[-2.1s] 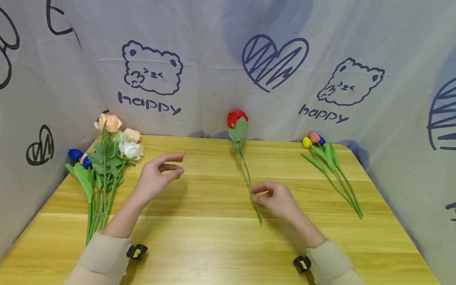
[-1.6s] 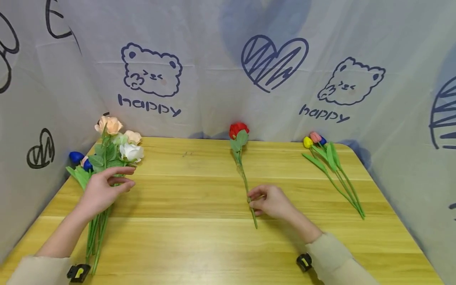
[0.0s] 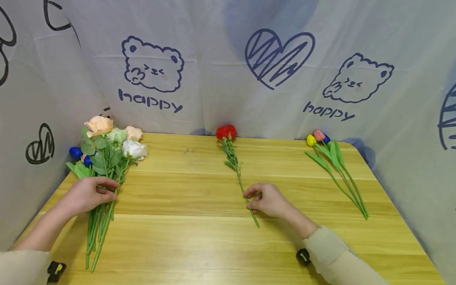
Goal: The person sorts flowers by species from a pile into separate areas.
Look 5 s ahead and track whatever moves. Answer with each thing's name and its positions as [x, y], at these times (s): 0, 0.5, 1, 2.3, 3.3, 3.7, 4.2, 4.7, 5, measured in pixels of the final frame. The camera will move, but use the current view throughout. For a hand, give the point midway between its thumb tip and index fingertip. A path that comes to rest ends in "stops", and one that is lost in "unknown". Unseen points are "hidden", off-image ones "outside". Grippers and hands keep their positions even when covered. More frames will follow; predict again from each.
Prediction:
white rose: [120, 179] [121, 180] [125, 178] [215, 148] [235, 153] [235, 149] [248, 154] [255, 164] [251, 169]
left hand: [123, 190] [123, 189] [125, 186] [212, 150] [232, 154] [233, 150] [215, 150] [171, 156] [153, 162]
right hand: [243, 198] [242, 198] [246, 194] [238, 174] [233, 184] [234, 180] [246, 178] [255, 186] [254, 189]

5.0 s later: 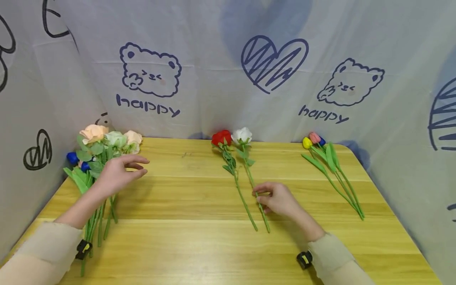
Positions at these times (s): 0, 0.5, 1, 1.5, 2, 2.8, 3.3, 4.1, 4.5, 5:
pale pink rose: [130, 151] [130, 151] [124, 173] [127, 174] [130, 172] [131, 169] [140, 157] [203, 150] [218, 148] [220, 148]
left hand: [150, 165] [135, 174] [131, 180] [132, 180] [133, 180] [134, 173] [145, 158] [203, 148] [219, 152] [221, 153]
right hand: [251, 192] [245, 190] [243, 192] [242, 192] [241, 192] [242, 191] [251, 171] [224, 176] [221, 184] [223, 185]

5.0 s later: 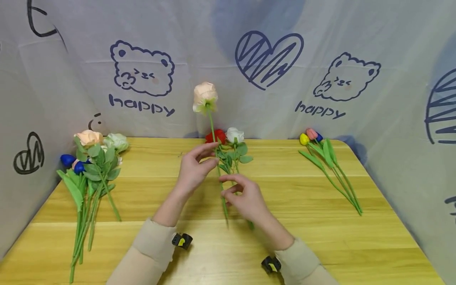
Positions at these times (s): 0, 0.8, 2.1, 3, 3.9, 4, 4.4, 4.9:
pale pink rose: [215, 147] [236, 149] [253, 169] stops
peach rose with leaves: [100, 171] [100, 171] [100, 171] [91, 174] [89, 167] [89, 165] [87, 162] [94, 152]
left hand: [217, 152] [190, 152] [116, 170] [112, 173] [108, 171] [107, 170] [110, 165] [131, 152]
right hand: [219, 184] [239, 182] [250, 197] [248, 200] [249, 199] [249, 199] [247, 197] [260, 173]

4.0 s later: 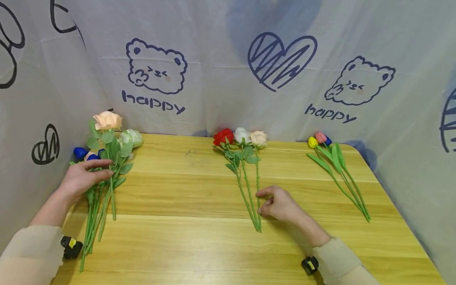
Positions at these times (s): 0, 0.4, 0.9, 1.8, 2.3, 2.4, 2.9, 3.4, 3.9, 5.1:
peach rose with leaves: [111, 158] [113, 152] [130, 138] [220, 142] [231, 149] [230, 149] [236, 144] [252, 153] [252, 164] [250, 168]
left hand: [118, 164] [120, 160] [143, 148] [220, 153] [229, 159] [230, 159] [231, 158] [201, 155] [152, 159] [121, 185]
right hand: [255, 200] [254, 198] [268, 174] [230, 185] [230, 190] [231, 190] [236, 186] [251, 186] [254, 192] [249, 196]

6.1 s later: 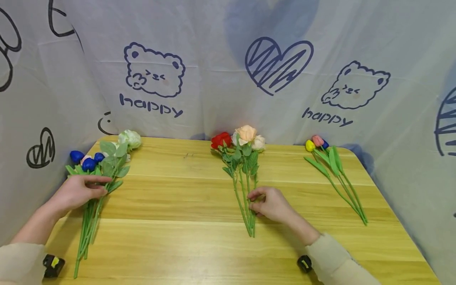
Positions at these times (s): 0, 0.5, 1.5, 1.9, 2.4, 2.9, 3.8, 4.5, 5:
pale green rose: [114, 170] [116, 168] [190, 150] [213, 146] [219, 152] [219, 146] [232, 156] [232, 167] [233, 166]
left hand: [115, 184] [122, 177] [193, 158] [214, 157] [218, 162] [218, 159] [152, 161] [116, 192] [115, 192]
right hand: [246, 199] [253, 186] [229, 189] [220, 193] [219, 197] [223, 196] [239, 193] [244, 200] [242, 200]

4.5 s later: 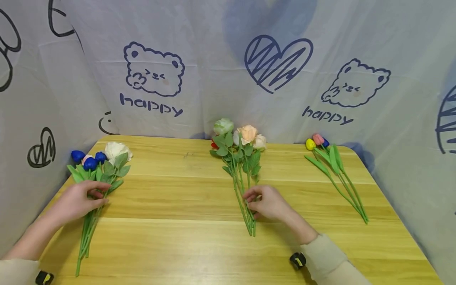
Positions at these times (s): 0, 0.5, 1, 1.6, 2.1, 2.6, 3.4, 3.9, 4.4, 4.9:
cream rose with leaves: [109, 182] [108, 186] [108, 185] [108, 185] [106, 182] [113, 170] [181, 141] [212, 143] [219, 151] [221, 148]
left hand: [116, 192] [115, 192] [113, 190] [113, 190] [113, 185] [123, 172] [185, 148] [216, 150] [221, 156] [222, 154]
right hand: [244, 199] [242, 199] [243, 199] [243, 199] [240, 199] [243, 194] [243, 173] [226, 182] [223, 189] [225, 188]

